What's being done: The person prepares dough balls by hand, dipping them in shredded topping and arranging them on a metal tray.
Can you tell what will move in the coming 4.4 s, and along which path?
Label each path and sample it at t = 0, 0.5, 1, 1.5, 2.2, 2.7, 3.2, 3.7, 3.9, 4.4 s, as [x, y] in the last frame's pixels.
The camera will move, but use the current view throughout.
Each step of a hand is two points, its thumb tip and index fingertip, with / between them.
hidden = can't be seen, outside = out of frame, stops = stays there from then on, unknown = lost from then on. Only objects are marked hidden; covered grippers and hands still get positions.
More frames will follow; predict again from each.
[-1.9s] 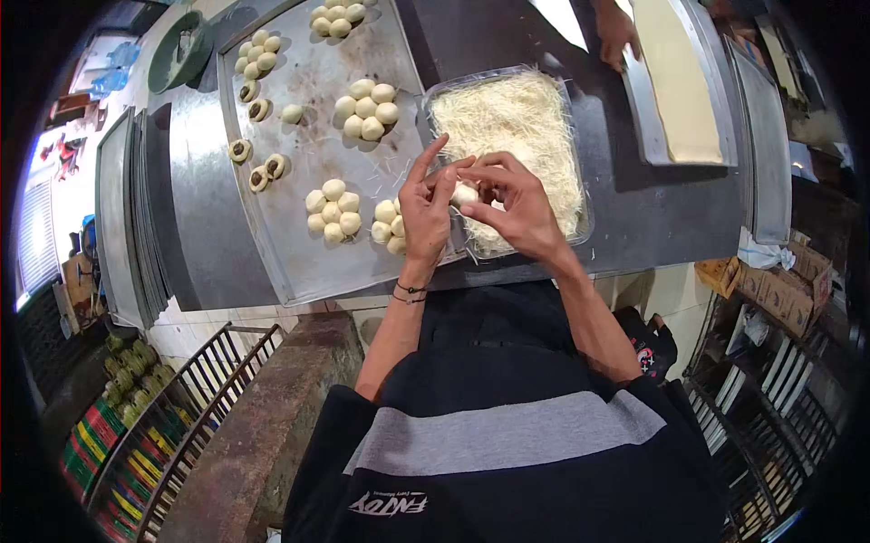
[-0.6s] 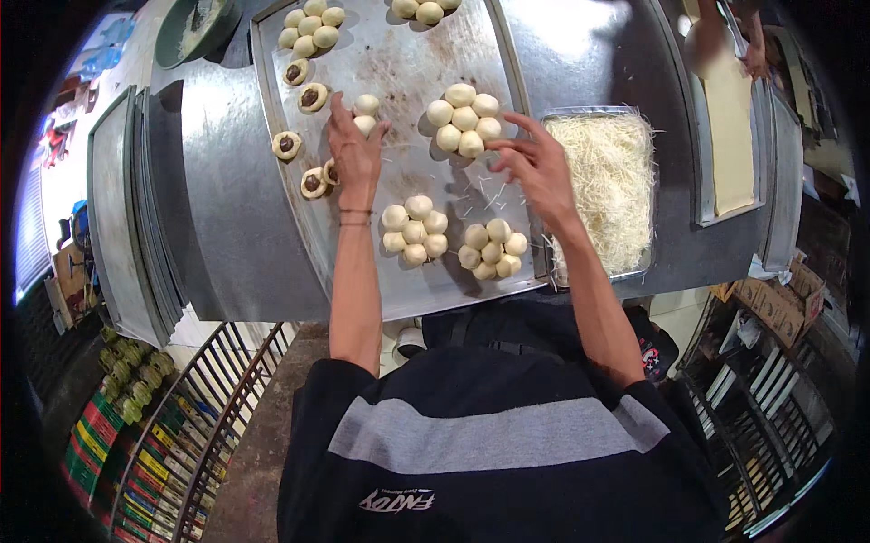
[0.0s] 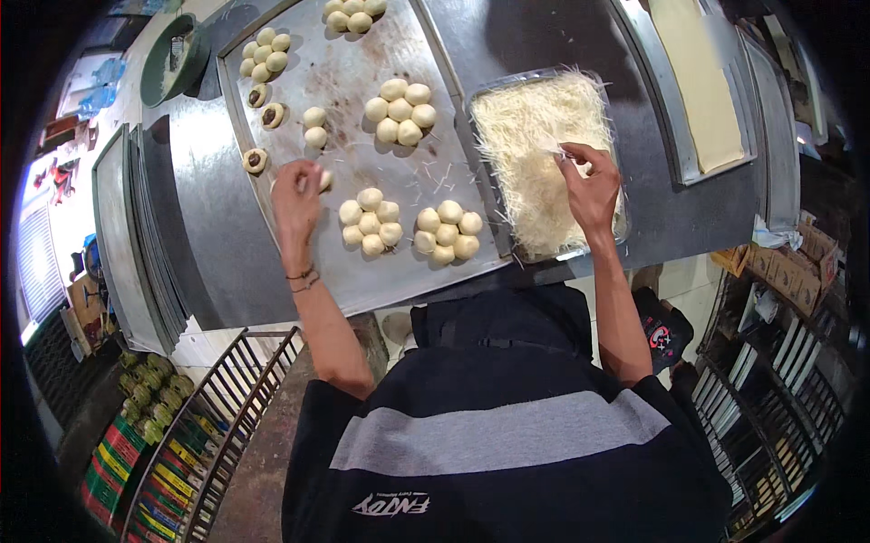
filled dough ball: [322, 179] [507, 171] [482, 167] [474, 163] [405, 178] [399, 180] [382, 108] [332, 103] stops
filled dough ball: [246, 193] [246, 193] [246, 193] [246, 193] [246, 193] [246, 193] [246, 193] [298, 153] [370, 119] [482, 134]
left hand: [315, 166]/[314, 168] [489, 150]/[493, 145] [469, 156]/[466, 144] [462, 135]/[469, 130] [406, 164]/[387, 100] [399, 155]/[425, 157] [372, 187]/[343, 178] [303, 163]/[300, 153] [353, 127]/[360, 112] [440, 119]/[463, 111]
right hand: [565, 157]/[566, 146] [523, 168]/[510, 147] [481, 169]/[478, 134] [474, 166]/[475, 153] [441, 173]/[446, 160] [432, 170]/[425, 161] [403, 105]/[408, 95] [504, 101]/[497, 84] [509, 140]/[500, 116] [500, 130]/[494, 116]

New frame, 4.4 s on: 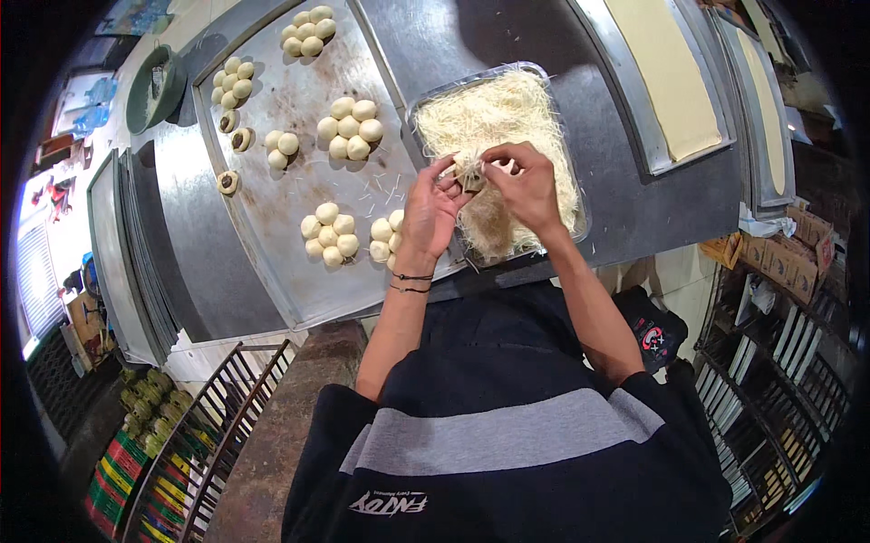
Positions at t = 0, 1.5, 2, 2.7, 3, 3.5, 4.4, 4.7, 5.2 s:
filled dough ball: [468, 174] [443, 191] [375, 201] [373, 136] [374, 136] [271, 127] stops
filled dough ball: [227, 182] [227, 182] [227, 182] [227, 182] [291, 190] [299, 170] [462, 159] [465, 168] [454, 171]
left hand: [431, 163]/[453, 155] [446, 159]/[422, 118] [367, 178]/[386, 149] [363, 191]/[326, 173] [295, 210]/[279, 195] [295, 181]/[291, 158] [451, 155]/[462, 147] [447, 163]/[450, 150] [440, 157]/[445, 142]
right hand: [487, 171]/[481, 158] [457, 190]/[456, 173] [416, 199]/[418, 187] [395, 138]/[401, 121] [384, 138]/[394, 124] [516, 156]/[508, 143] [486, 176]/[473, 142] [460, 181]/[464, 141] [454, 183]/[453, 168]

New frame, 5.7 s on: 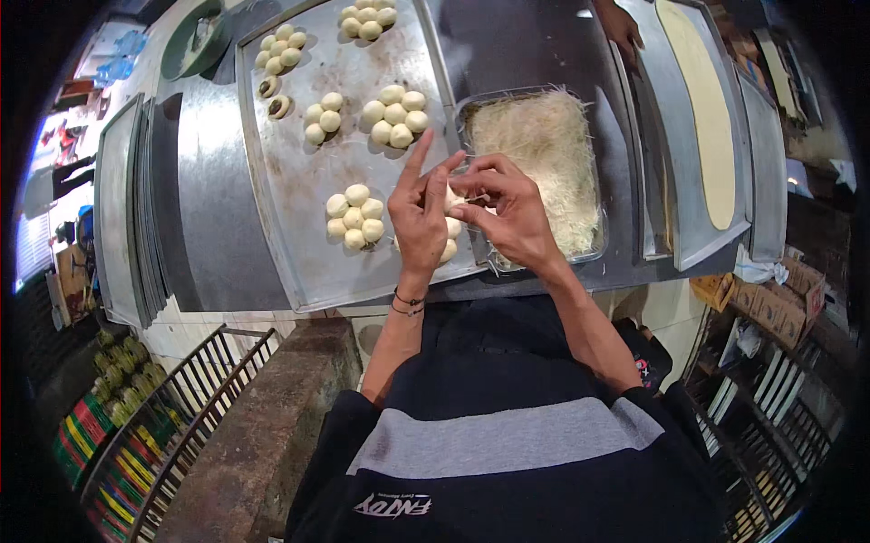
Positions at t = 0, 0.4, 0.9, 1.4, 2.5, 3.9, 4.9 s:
filled dough ball: [454, 200] [398, 200] [394, 159] [392, 114] [285, 95] stops
filled dough ball: [279, 106] [279, 106] [279, 106] [279, 106] [501, 166] [498, 197] [413, 182]
left hand: [440, 169]/[430, 133] [386, 176]/[396, 136] [425, 169]/[426, 149] [345, 150]/[327, 136] [456, 154]/[485, 154] [481, 192]/[482, 155] [428, 182]/[446, 177]
right hand: [455, 205]/[457, 192] [437, 193]/[442, 189] [445, 162]/[442, 145] [399, 109]/[405, 100] [537, 166]/[538, 150] [473, 191]/[478, 187] [448, 180]/[444, 174]

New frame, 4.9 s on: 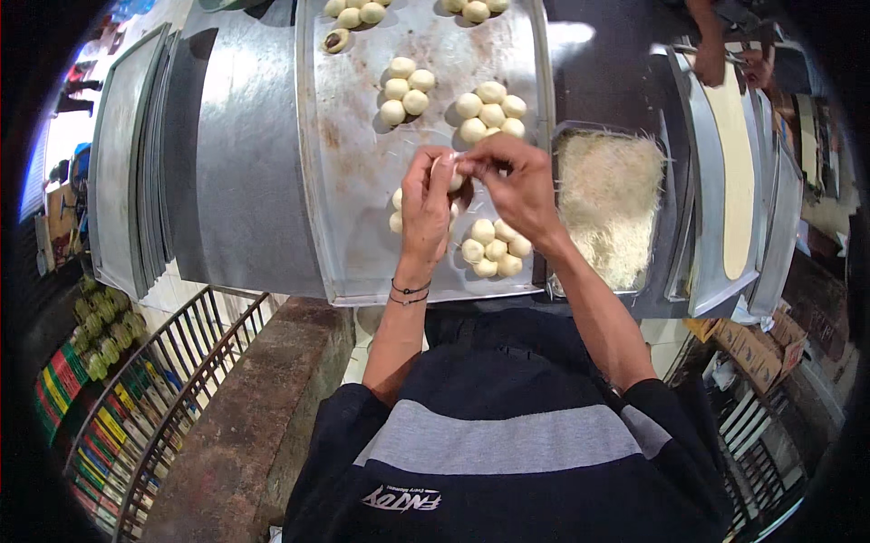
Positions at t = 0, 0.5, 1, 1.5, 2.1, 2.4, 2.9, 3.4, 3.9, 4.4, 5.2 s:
filled dough ball: [391, 113] [391, 113] [391, 113] [391, 113] [391, 113] [391, 113] [391, 113] [391, 113] [391, 113] [391, 113] [447, 154]
filled dough ball: [415, 102] [415, 102] [415, 102] [415, 102] [415, 102] [415, 102] [415, 102] [415, 102] [415, 102] [415, 102] [471, 145]
filled dough ball: [421, 80] [421, 80] [421, 80] [421, 80] [421, 80] [421, 80] [421, 80] [421, 80] [421, 80] [421, 80] [474, 118]
filled dough ball: [401, 68] [401, 68] [401, 68] [401, 68] [401, 68] [401, 68] [401, 68] [401, 68] [401, 68] [401, 68] [447, 96]
filled dough ball: [454, 174] [383, 80] [300, 59] [300, 59] [300, 59] [300, 59] [300, 59] [300, 59] [300, 59] [300, 59] [425, 108]
filled dough ball: [336, 41] [336, 41] [331, 59] [503, 163] [506, 177] [503, 188] [525, 184] [530, 188] [528, 196] [469, 164] [419, 130]
filled dough ball: [396, 90] [396, 90] [396, 90] [396, 90] [396, 90] [396, 90] [396, 90] [396, 90] [396, 90] [396, 90] [452, 126]
left hand: [444, 162]/[463, 160] [363, 106]/[340, 80] [319, 65]/[320, 60] [446, 147]/[475, 143] [474, 165]/[469, 149] [475, 172]/[473, 158] [483, 151]/[482, 148] [481, 154]/[492, 139] [470, 156]/[494, 123] [464, 163]/[471, 149] [436, 123]/[399, 86]
right hand: [466, 164]/[463, 157] [392, 91]/[388, 71] [551, 117]/[544, 93] [564, 185]/[565, 174] [503, 186]/[506, 166] [483, 190]/[486, 162] [496, 183]/[500, 158] [496, 181]/[494, 160] [501, 175]/[504, 169] [485, 162]/[485, 150] [483, 114]/[488, 96]

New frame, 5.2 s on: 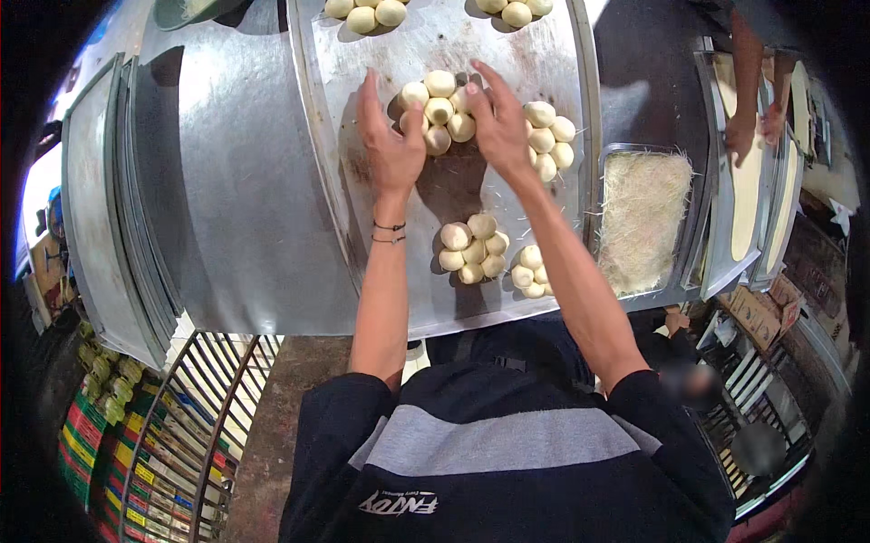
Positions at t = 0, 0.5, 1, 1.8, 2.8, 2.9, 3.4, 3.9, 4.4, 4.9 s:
filled dough ball: [436, 140] [409, 173] [385, 137] [345, 116] stops
filled dough ball: [461, 128] [436, 164] [416, 148] [374, 117] stops
filled dough ball: [462, 100] [435, 141] [419, 126] [387, 97] stops
filled dough ball: [440, 84] [413, 126] [401, 108] [377, 73] stops
filled dough ball: [415, 96] [387, 137] [373, 116] [354, 70] stops
filled dough ball: [413, 122] [386, 162] [368, 137] [336, 94] stops
filled dough ball: [439, 110] [410, 150] [394, 131] [359, 93] stops
flower-shaped dough ball cluster: [473, 250] [473, 250] [473, 250] [426, 225] [387, 243] stops
flower-shaped dough ball cluster: [536, 273] [536, 273] [536, 273] [536, 273] [536, 273] [500, 203] [479, 195] [497, 210] [503, 278] [503, 278]
flower-shaped dough ball cluster: [542, 140] [542, 140] [542, 140] [542, 140] [542, 140] [542, 140] [542, 140] [542, 140] [483, 94] [483, 117]
left hand: [418, 107]/[375, 73] [367, 169]/[360, 139] [346, 144]/[333, 108] [370, 239]/[386, 193] [365, 217]/[367, 162] [464, 189]/[462, 147] [425, 168]/[430, 135] [409, 181]/[405, 136] [477, 76]/[490, 58] [458, 94]/[482, 78]
right hand: [465, 93]/[468, 74] [422, 121]/[406, 104] [385, 94]/[381, 58] [449, 166]/[406, 161] [454, 191]/[454, 153] [508, 188]/[513, 157] [495, 156]/[489, 129] [488, 177]/[494, 142] [515, 83]/[498, 62] [530, 105]/[509, 79]

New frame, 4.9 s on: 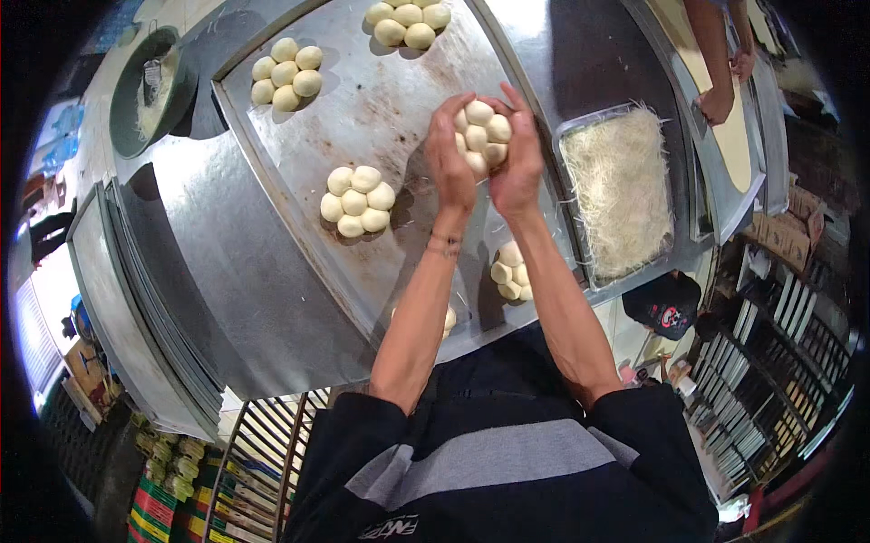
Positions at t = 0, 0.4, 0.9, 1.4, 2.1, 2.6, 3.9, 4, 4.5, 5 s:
large metal baking tray: [415, 176] [415, 176] [415, 176] [415, 176] [415, 176] [415, 176] [404, 129] [366, 141] [353, 143] [412, 196]
flower-shaped dough ball cluster: [480, 137] [505, 142] [500, 186] stops
flower-shaped dough ball cluster: [406, 19] [406, 19] [441, 36] [421, 31] [480, 41] stops
flower-shaped dough ball cluster: [285, 75] [285, 75] [285, 75] [285, 75] [313, 94] [329, 96] [287, 55] stops
left hand: [450, 117]/[470, 93] [385, 110]/[396, 72] [409, 3]/outside [374, 22]/outside [278, 75]/[309, 52] [307, 81]/[325, 56] [268, 140]/[260, 143] [230, 146]/[224, 150] [225, 163]/[217, 164] [265, 196]/[272, 204]
right hand: [524, 110]/[497, 86] [494, 146]/[497, 108] [480, 0]/outside outside [327, 49]/[313, 43] [361, 43]/[335, 45] [478, 279]/[476, 311] [427, 266]/[422, 292] [429, 249]/[428, 256] [511, 312]/[513, 307]

